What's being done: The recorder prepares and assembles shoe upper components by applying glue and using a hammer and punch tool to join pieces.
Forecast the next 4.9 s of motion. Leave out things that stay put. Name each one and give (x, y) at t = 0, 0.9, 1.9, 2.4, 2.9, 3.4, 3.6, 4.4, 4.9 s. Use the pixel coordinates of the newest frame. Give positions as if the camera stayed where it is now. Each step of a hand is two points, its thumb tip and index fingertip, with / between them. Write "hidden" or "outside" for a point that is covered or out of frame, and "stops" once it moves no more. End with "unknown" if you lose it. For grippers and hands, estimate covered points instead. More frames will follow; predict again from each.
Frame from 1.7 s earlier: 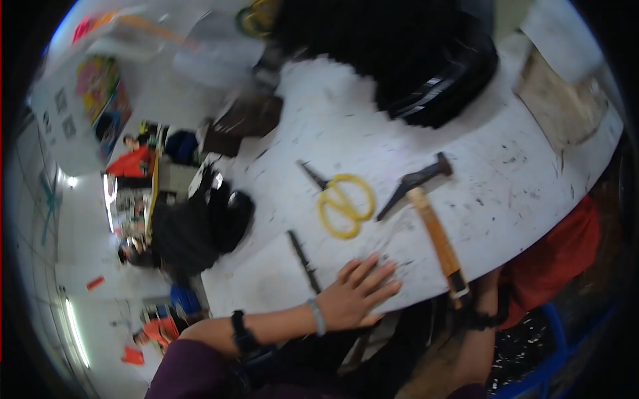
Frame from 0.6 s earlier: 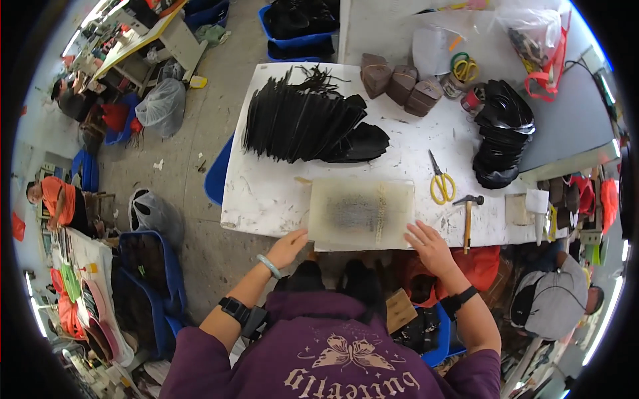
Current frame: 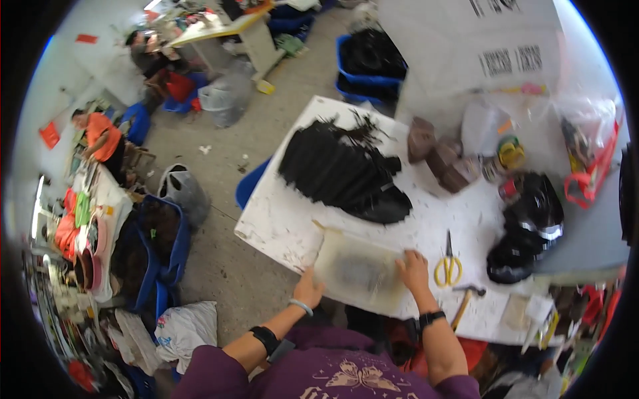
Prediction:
red tool can: (510, 188) (510, 188) (510, 188) (510, 191) (510, 191) (492, 191) (489, 204) (457, 251) (463, 252)
left hand: (323, 283)/(312, 266) (415, 285)/(416, 227) (443, 295)/(444, 279) (382, 278)/(378, 269) (353, 284)/(349, 279) (396, 273)/(393, 261) (428, 255)/(430, 235) (440, 267)/(452, 225) (448, 271)/(459, 227)
right hand: (398, 262)/(407, 251) (522, 122)/(506, 109) (442, 189)/(437, 190) (501, 186)/(512, 197) (502, 185)/(515, 196) (484, 196)/(500, 186) (476, 219)/(495, 191) (477, 257)/(479, 253) (517, 242)/(519, 240)

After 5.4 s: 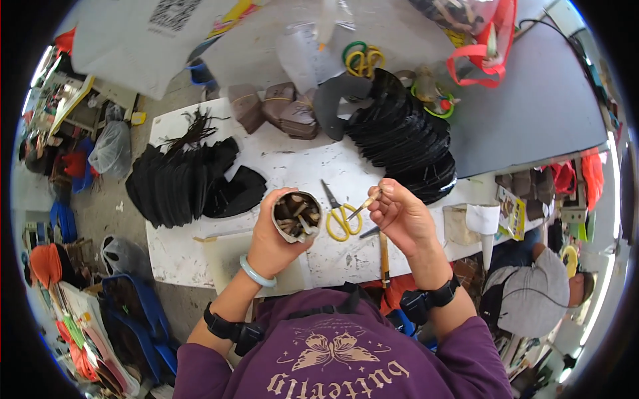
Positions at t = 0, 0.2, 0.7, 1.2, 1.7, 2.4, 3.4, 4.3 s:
red tool can: (297, 216) (314, 190) (330, 159) (338, 161) stops
thin metal punch: (363, 205) (393, 206) (424, 213) (336, 234) (227, 286) (155, 308) (184, 384) (175, 344)
curved dark leather piece: (334, 98) (334, 98) (334, 98) (334, 98) (333, 95) (368, 94) hidden hidden
left hand: (313, 233)/(290, 192) (322, 209)/(306, 175) (329, 177)/(314, 151) (332, 257)/(341, 258) (236, 294)/(234, 283) (163, 312)/(151, 302) (186, 381)/(183, 374) (174, 343)/(178, 336)
right hand: (389, 186)/(384, 185) (410, 199)/(405, 195) (439, 211)/(431, 209) (348, 198)/(346, 188) (346, 84)/(332, 86) (391, 109)/(380, 103) (199, 392)/(190, 390) (151, 208)/(138, 198)

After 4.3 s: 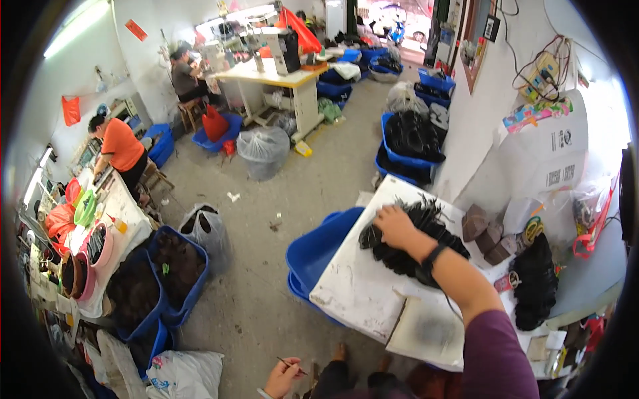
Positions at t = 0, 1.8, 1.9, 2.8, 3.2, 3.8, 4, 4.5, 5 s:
thin metal punch: (292, 366) hidden hidden hidden (420, 325) (424, 320) (423, 320) (426, 314) (428, 308)
small stack of black shoe uppers: hidden (407, 315) (403, 315) (377, 290) stops
left hand: (297, 365)/(301, 360) (367, 364)/(374, 366) (364, 366)/(372, 367) (383, 320)/(380, 318) (424, 328)/(423, 330) (423, 322)/(420, 325) (423, 322)/(421, 324) (428, 313)/(426, 311) (428, 305)/(429, 304)
right hand: (384, 240)/(378, 224) (433, 322)/(417, 317) (429, 323)/(413, 318) (446, 349)/(454, 335) (432, 386)/(446, 379) outside outside (408, 392)/(413, 390) (391, 394)/(396, 392)

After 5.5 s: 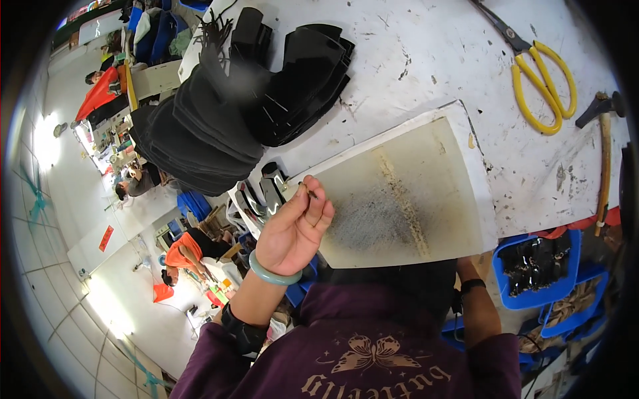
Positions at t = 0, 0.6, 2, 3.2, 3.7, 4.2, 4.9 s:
thin metal punch: (308, 192) (292, 243) hidden hidden hidden hidden hidden
plain wooden stool: (479, 269) hidden (425, 304) stops
stool with red woven cushion: (421, 285) (421, 285) (421, 285) (413, 294) (412, 290) (419, 255) (424, 239)
left hand: (296, 193)/(308, 181) (278, 242)/(287, 223) (424, 298)/(425, 299) (433, 268)/(432, 266) (422, 264)/(413, 264) (456, 226)/(456, 223) (439, 257)/(446, 266)
right hand: (456, 238)/(463, 223) (508, 240)/(510, 234) (428, 205)/(396, 182) (427, 210)/(391, 174) (413, 212)/(379, 177) (396, 207)/(361, 184) (391, 204)/(354, 186)

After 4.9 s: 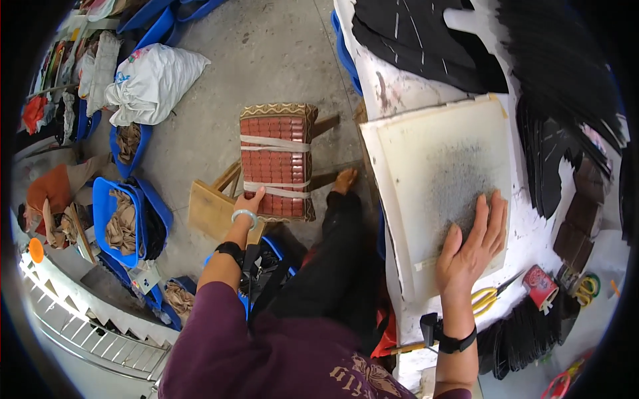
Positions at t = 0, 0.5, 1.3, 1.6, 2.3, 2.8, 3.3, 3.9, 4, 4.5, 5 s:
thin metal punch: hidden hidden hidden hidden hidden hidden hidden (458, 148) (458, 166) hidden hidden
black U-shaped shoe upper: hidden hidden hidden hidden hidden (411, 33) (545, 110) (479, 258) (477, 264) stops
black U-shaped shoe upper: hidden hidden hidden hidden hidden hidden hidden (435, 34) (435, 34) (414, 31) (415, 25)
stool with red woven cushion: (277, 163) (302, 162) (283, 167) (274, 164) (291, 177) hidden hidden hidden hidden hidden hidden
left hand: (264, 189)/(247, 195) (288, 190)/(263, 199) (269, 204)/(252, 207) (268, 207)/(249, 207) (263, 187)/(258, 185) (377, 11)/outside (435, 147)/(433, 113) (475, 151)/(473, 167) (470, 171)/(467, 176) (384, 4)/outside (387, 9)/outside
right hand: (458, 226)/(484, 197) (450, 224)/(477, 196) (455, 224)/(482, 198) (447, 225)/(474, 197) (437, 233)/(460, 207) (443, 227)/(470, 203) (440, 273)/(462, 233) (472, 261)/(486, 263) (472, 269)/(485, 273) (464, 281)/(485, 287) (466, 286)/(483, 294)

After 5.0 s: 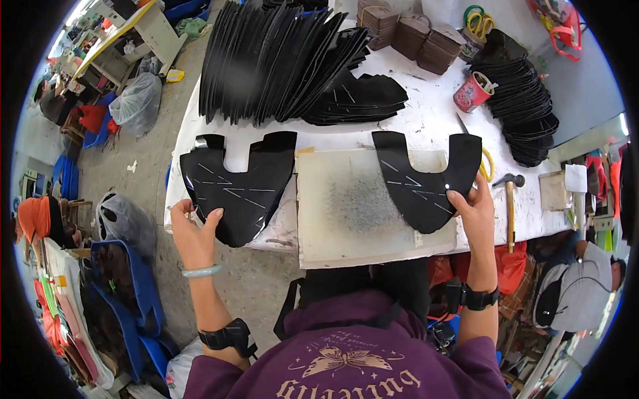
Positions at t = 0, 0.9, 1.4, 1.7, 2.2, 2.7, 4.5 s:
wooden-handled hammer: (510, 209) (510, 209) (510, 209) (510, 209) (510, 209) (510, 209) (550, 175)
black U-shaped shoe upper: (236, 195) (244, 192) (243, 189) (224, 197) (209, 195) (245, 200) (343, 207)
left hand: (219, 210)/(190, 203) (229, 201)/(208, 199) (234, 193)/(199, 192) (213, 195)/(189, 187) (178, 218)/(190, 198) (198, 200)/(209, 190) (304, 230)/(307, 221)
right hand: (452, 193)/(466, 171) (450, 197)/(462, 171) (471, 188)/(483, 166) (530, 264)/(530, 256) (448, 347)/(441, 342) (274, 293)/(258, 281) (548, 196)/(542, 181)

